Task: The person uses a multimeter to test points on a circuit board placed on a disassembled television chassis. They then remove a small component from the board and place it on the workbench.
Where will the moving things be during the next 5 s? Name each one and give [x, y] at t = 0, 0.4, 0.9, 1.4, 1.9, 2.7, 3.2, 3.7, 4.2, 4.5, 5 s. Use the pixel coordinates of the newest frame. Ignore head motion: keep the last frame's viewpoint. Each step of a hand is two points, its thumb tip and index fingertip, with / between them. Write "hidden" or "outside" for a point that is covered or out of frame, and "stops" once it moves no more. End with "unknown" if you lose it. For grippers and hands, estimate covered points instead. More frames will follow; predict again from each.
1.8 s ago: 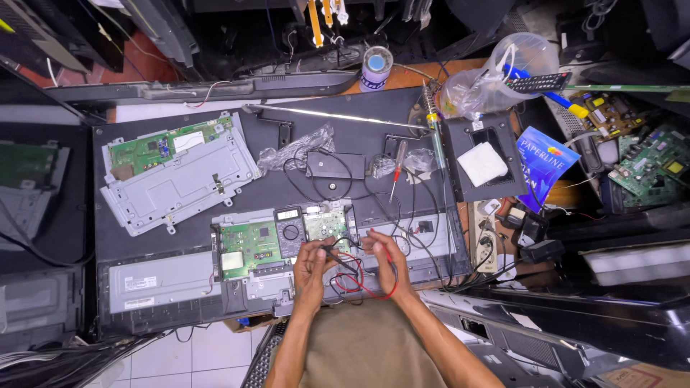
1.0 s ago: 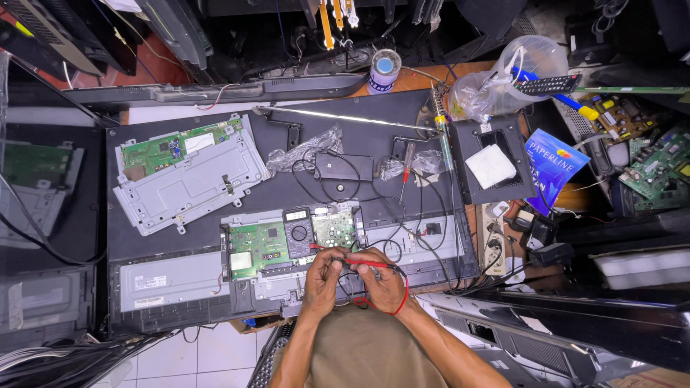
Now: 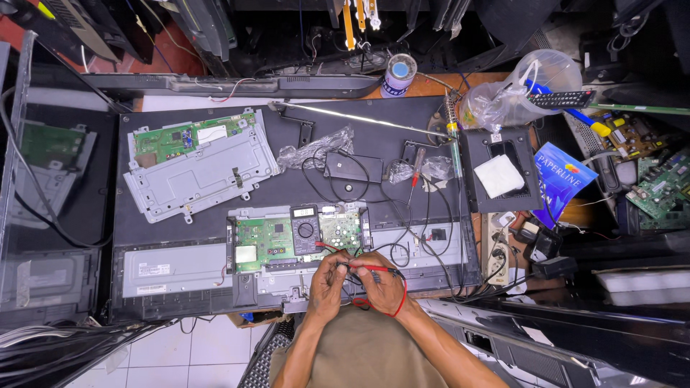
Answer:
red and black test probes: [373, 268] [373, 269] [381, 262] [363, 268] [370, 247] [388, 236] [419, 227] [462, 211] [435, 228] [409, 236] [457, 238]
black power adapter cable with plug: [345, 264] [346, 265] [346, 253] [343, 253] [357, 242] [381, 224] [414, 216] [452, 199] [427, 219] [401, 226] [448, 224]
left hand: [343, 268]/[348, 263] [344, 268]/[350, 263] [341, 257]/[344, 254] [341, 258]/[341, 254] [351, 248]/[350, 238] [322, 219]/[327, 209] [326, 221]/[327, 204] [345, 258]/[343, 242] [339, 270]/[338, 256] [352, 269]/[351, 255] [366, 270]/[368, 254]
right hand: [363, 270]/[353, 263] [362, 270]/[353, 264] [369, 262]/[361, 255] [356, 274]/[351, 260] [362, 252]/[361, 243] [373, 233]/[374, 231] [405, 219]/[405, 220] [455, 198]/[453, 196] [426, 220]/[424, 217] [396, 231]/[395, 229] [443, 225]/[439, 225]

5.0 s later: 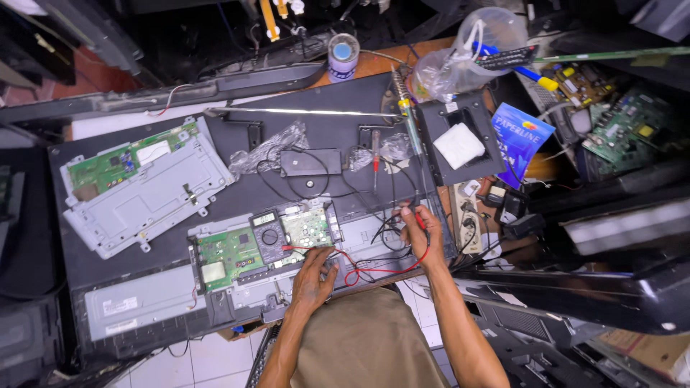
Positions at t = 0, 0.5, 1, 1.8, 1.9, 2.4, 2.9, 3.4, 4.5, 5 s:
red and black test probes: [418, 220] [391, 252] [378, 252] [355, 259] [355, 259] [355, 261] [360, 271] stops
black power adapter cable with plug: [408, 208] [380, 237] [345, 241] [334, 251] [334, 251] [331, 254] [329, 258] [330, 259] stops
left hand: [336, 267]/[335, 251] [378, 247]/[381, 229] [337, 245]/[346, 241] [321, 251]/[336, 246] [320, 251]/[336, 246] [320, 254]/[332, 252] [321, 258]/[332, 256] [324, 260]/[334, 257] [321, 265]/[332, 261] [322, 267]/[332, 263]
right hand: [403, 209]/[399, 209] [374, 251]/[372, 243] [371, 251]/[358, 236] [339, 262]/[346, 248] [339, 261]/[345, 248] [340, 261]/[341, 244] [348, 265]/[334, 261] [346, 265]/[333, 262] stops

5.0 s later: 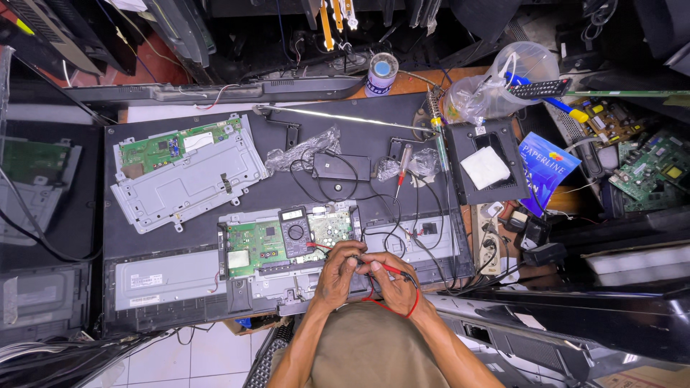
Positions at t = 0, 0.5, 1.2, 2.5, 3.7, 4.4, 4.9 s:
black digital multimeter: [295, 232] [295, 232] [295, 232] [295, 232] [301, 224] [341, 292] [368, 291]
red and black test probes: [387, 267] [387, 267] [383, 262] [393, 229] [393, 229] [393, 229] [396, 224]
black power adapter cable with plug: [357, 258] [356, 258] [360, 249] [364, 239] hidden hidden hidden
left hand: [351, 258]/[360, 257] [352, 259]/[361, 257] [347, 249]/[357, 246] [349, 252]/[331, 220] [322, 244]/[275, 224] [288, 289]/[331, 277] [371, 301]/[353, 286]
right hand: [375, 262]/[362, 259] [375, 262]/[363, 260] [372, 263]/[366, 246] [390, 234]/[407, 210] [334, 281]/[338, 239] [364, 259]/[356, 247] [394, 254]/[390, 245]

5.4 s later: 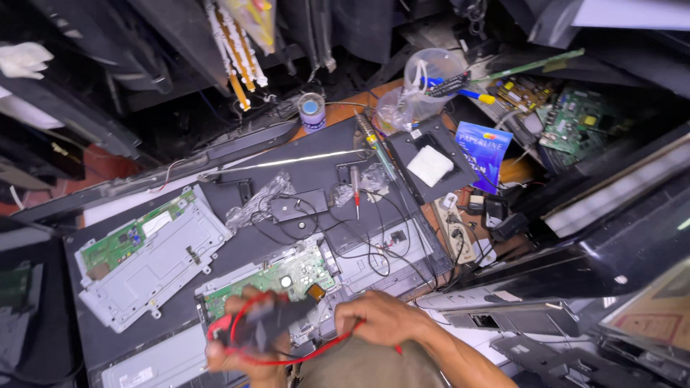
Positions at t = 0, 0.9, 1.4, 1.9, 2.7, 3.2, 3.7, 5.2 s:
black digital multimeter: [262, 323] [337, 264] [350, 238] [451, 189] [470, 207] stops
red and black test probes: [395, 345] [376, 292] [369, 271] [428, 207] [422, 221] [398, 199] stops
black power adapter cable with plug: [334, 268] [334, 268] [334, 268] [334, 268] [334, 268] [334, 268] [334, 268] [361, 279]
left hand: [218, 349]/[256, 314] [300, 268]/[322, 264] [313, 239]/[335, 227] [346, 239]/[357, 231] [348, 257]/[357, 247] [346, 311]/[336, 300] [326, 327]/[307, 316] [357, 317]/[339, 295]
right hand: [353, 323]/[346, 330] [358, 280]/[348, 266] [367, 242]/[365, 244] [453, 195]/[446, 193] [452, 203]/[444, 204] [409, 211]/[402, 216] [317, 304]/[316, 286] [359, 278]/[361, 276]

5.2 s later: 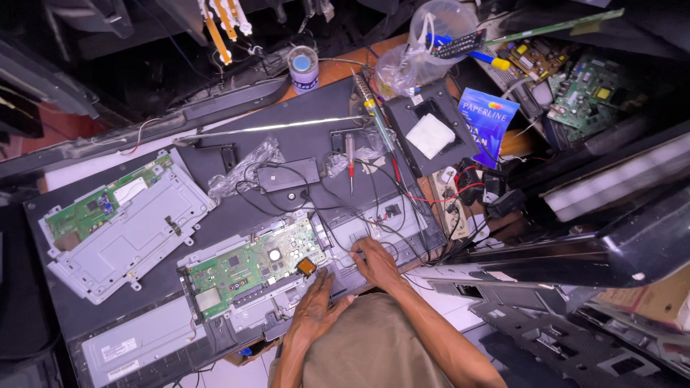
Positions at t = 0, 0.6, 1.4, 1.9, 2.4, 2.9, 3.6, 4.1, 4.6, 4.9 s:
black power adapter cable with plug: [355, 254] [334, 272] [375, 230] [338, 226] [348, 241] [322, 270] [322, 276] [352, 266] [342, 263] [345, 205]
left hand: [351, 295]/[331, 271] [328, 273]/[329, 258] [311, 290]/[324, 287] [343, 301]/[355, 300] [356, 301]/[365, 294] [340, 287]/[330, 267] [322, 289]/[338, 288] [346, 279]/[360, 282] [316, 275]/[333, 269] [271, 288]/[283, 267]
right hand: [353, 253]/[354, 251] [346, 293]/[346, 279] [381, 238]/[370, 230] [342, 242]/[339, 223] [339, 247]/[327, 238] [326, 285]/[313, 280] [340, 283]/[329, 280] [370, 278]/[379, 274] [358, 259]/[354, 258] [346, 200]/[346, 187]

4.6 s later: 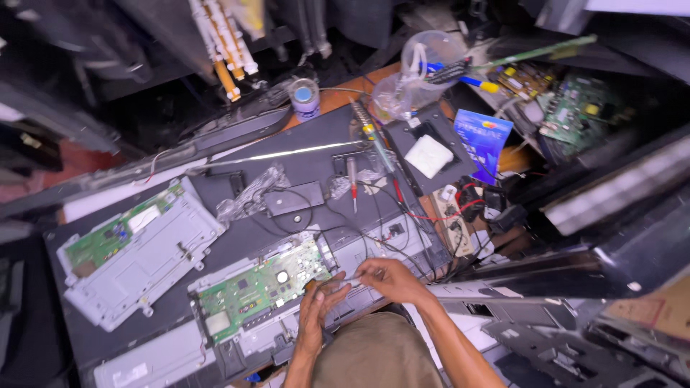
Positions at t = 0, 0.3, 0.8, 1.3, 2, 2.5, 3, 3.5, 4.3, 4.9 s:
black power adapter cable with plug: [346, 280] [346, 224] [339, 204] [308, 251] stops
small square copper-colored heatsink: [310, 286] [310, 286] [310, 286] [310, 286] [310, 286] [314, 285] [320, 267] [326, 247] stops
left hand: [321, 293]/[337, 287] [278, 307]/[289, 286] [304, 326]/[300, 309] [321, 333]/[302, 319] [317, 320]/[292, 305] [321, 325]/[298, 309] [291, 309]/[289, 299] stops
right hand: [361, 276]/[358, 276] [348, 219]/[348, 207] [340, 218]/[360, 187] [322, 299]/[324, 263] [320, 308]/[319, 273] [321, 297]/[325, 276] [334, 269]/[338, 272] [333, 281]/[332, 257] [326, 286]/[325, 281] [324, 285]/[324, 282]

